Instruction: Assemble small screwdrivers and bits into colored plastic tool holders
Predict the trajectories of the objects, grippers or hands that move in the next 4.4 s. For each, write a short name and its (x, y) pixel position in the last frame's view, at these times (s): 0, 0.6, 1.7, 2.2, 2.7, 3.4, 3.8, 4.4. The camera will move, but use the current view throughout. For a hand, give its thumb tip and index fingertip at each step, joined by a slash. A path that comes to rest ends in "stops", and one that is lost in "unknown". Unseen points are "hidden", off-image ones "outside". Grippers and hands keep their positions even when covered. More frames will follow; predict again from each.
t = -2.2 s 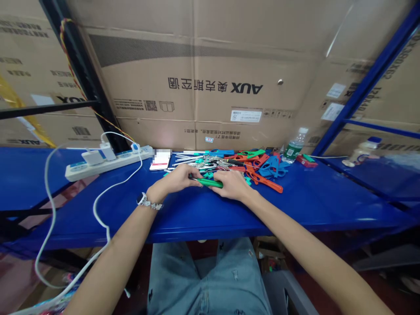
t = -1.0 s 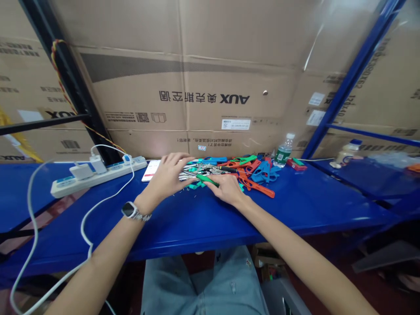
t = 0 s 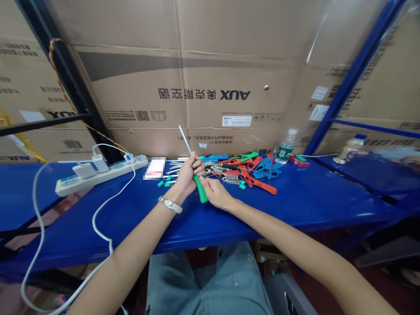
green plastic holder with metal rod: (197, 180) (185, 173) (185, 180) stops
small teal plastic piece: hidden hidden hidden (222, 166) (223, 163) (215, 172) (218, 177) (220, 172)
left hand: (199, 146)/(199, 159) (191, 172)/(188, 175) (191, 181)/(188, 183) (189, 181)/(186, 183) (191, 181)/(187, 185) stops
right hand: (198, 177)/(202, 192) (204, 185)/(204, 182) (213, 186)/(212, 183) (220, 162)/(219, 166) (222, 159)/(222, 162) (214, 173)/(220, 172) (216, 179)/(221, 177) (217, 171)/(217, 170)

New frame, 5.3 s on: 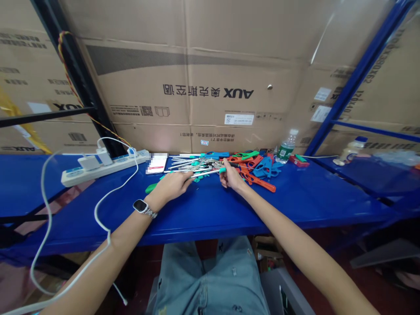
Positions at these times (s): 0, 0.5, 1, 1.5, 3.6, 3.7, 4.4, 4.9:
green plastic holder with metal rod: (189, 177) (189, 175) (189, 178) (192, 175) (200, 170) (201, 169) (213, 160) (206, 170)
left hand: (194, 179)/(190, 182) (194, 178)/(191, 181) (194, 178)/(191, 181) (197, 177)/(195, 175) (188, 178)/(186, 175) (188, 178)/(186, 175) (190, 186)/(189, 182) (201, 187)/(194, 193)
right hand: (221, 158)/(224, 175) (219, 159)/(225, 172) (217, 159)/(228, 177) (225, 159)/(228, 175) (205, 154)/(208, 167) (207, 154)/(209, 167) (208, 157)/(205, 166) (207, 174)/(208, 176)

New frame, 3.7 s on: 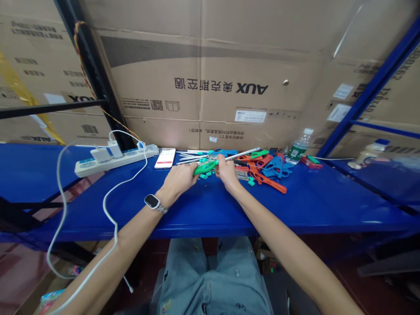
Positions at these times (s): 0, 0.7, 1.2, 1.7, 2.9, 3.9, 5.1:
green plastic holder with metal rod: (209, 166) (223, 158) (214, 167) (217, 181) (205, 188) (214, 184) (191, 191)
black and yellow screwdriver: hidden hidden hidden hidden hidden (235, 160) (215, 156)
left hand: (196, 174)/(194, 171) (199, 183)/(198, 179) (209, 184)/(202, 190) (184, 198)/(171, 205) (203, 193)/(198, 194) (227, 186)/(224, 186) (196, 194)/(195, 185)
right hand: (216, 151)/(218, 164) (219, 154)/(215, 163) (216, 171)/(217, 173) (217, 186)/(219, 184) (209, 191)/(209, 179) (241, 165)/(239, 159) (204, 157)/(211, 153)

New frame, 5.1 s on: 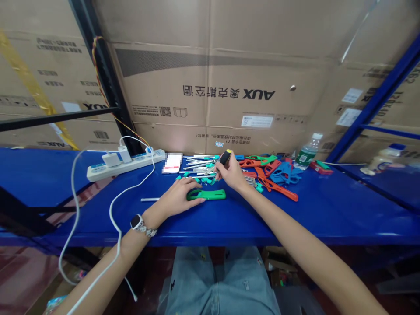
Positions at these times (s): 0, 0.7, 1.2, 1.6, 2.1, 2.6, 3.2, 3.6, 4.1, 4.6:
green plastic holder with metal rod: (199, 195) (200, 195) (200, 195) (200, 195) (200, 195) (202, 197) (210, 193) (211, 193) (213, 193) (213, 196)
black and yellow screwdriver: (224, 160) (240, 157) (243, 157) (239, 158) (239, 159) (241, 156) (235, 159) (232, 161) (228, 162) (227, 161)
left hand: (204, 199)/(203, 190) (221, 181)/(218, 174) (219, 180)/(216, 181) (218, 182)/(217, 183) (216, 183)/(216, 184) (223, 191)/(219, 182) (220, 197)/(218, 191) (221, 197)/(218, 190) (221, 197)/(217, 192) (236, 162)/(229, 158)
right hand: (213, 161)/(220, 158) (230, 156)/(240, 156) (232, 156)/(241, 154) (229, 157)/(236, 154) (227, 158)/(235, 157) (230, 155)/(236, 156) (224, 160)/(231, 161) (221, 161)/(230, 163) (215, 166)/(224, 165) (215, 168)/(219, 166)

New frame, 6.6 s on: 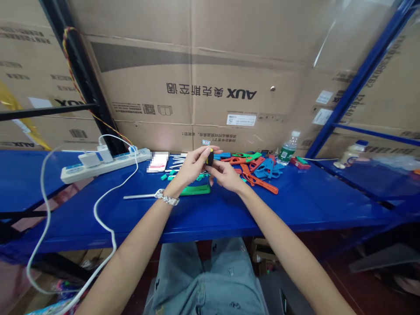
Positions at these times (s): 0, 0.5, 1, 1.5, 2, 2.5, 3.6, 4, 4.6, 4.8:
green plastic holder with metal rod: (187, 191) (187, 191) (187, 191) (187, 191) (187, 191) (192, 186) (192, 190) (188, 191) (205, 157) (211, 149)
black and yellow screwdriver: (210, 160) (210, 160) (206, 160) (210, 162) (210, 161) (211, 159) (217, 154) (220, 184) stops
left hand: (213, 149)/(219, 152) (213, 148)/(216, 156) (211, 146)/(216, 150) (214, 148)/(216, 152) (218, 150)/(215, 151) (203, 172)/(205, 168) (203, 197)/(201, 186) (191, 195)/(192, 188) (195, 161)/(200, 155) (192, 149)/(196, 150)
right hand: (203, 168)/(205, 172) (203, 168)/(205, 169) (200, 168)/(203, 170) (199, 170)/(204, 168) (199, 171)/(212, 170) (205, 169)/(205, 172) (210, 160)/(218, 169) (217, 187)/(225, 191) (215, 164)/(212, 159) (219, 155)/(216, 146)

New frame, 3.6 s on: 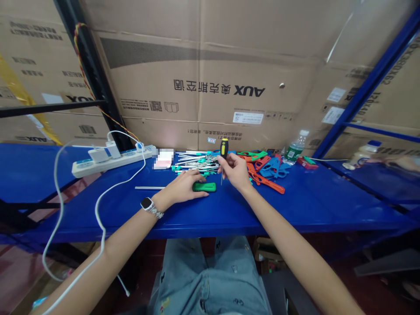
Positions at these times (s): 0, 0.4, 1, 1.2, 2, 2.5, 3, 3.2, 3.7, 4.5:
green plastic holder with metal rod: (198, 187) (195, 188) (212, 155) (217, 146) (216, 147) (223, 145) stops
black and yellow screwdriver: (224, 151) (226, 182) stops
green plastic half shell: (259, 156) (259, 156) (259, 156) (259, 156) (259, 156) (259, 156) (253, 155) (251, 155) (240, 144) (205, 186)
left hand: (209, 195)/(207, 184) (197, 192)/(197, 185) (201, 159)/(206, 153) (198, 147)/(202, 147) (197, 148)/(200, 149) (225, 157)/(226, 158) (242, 152)/(245, 153) (242, 154)/(244, 153) (244, 143)/(243, 142) (197, 179)/(196, 181)
right hand: (217, 157)/(224, 167) (222, 184)/(230, 189) (221, 162)/(217, 157) (225, 153)/(222, 144) (223, 150)/(221, 149) (244, 163)/(241, 164) (260, 159)/(253, 154) (257, 156)/(253, 157) (244, 145)/(237, 143) (206, 189)/(203, 181)

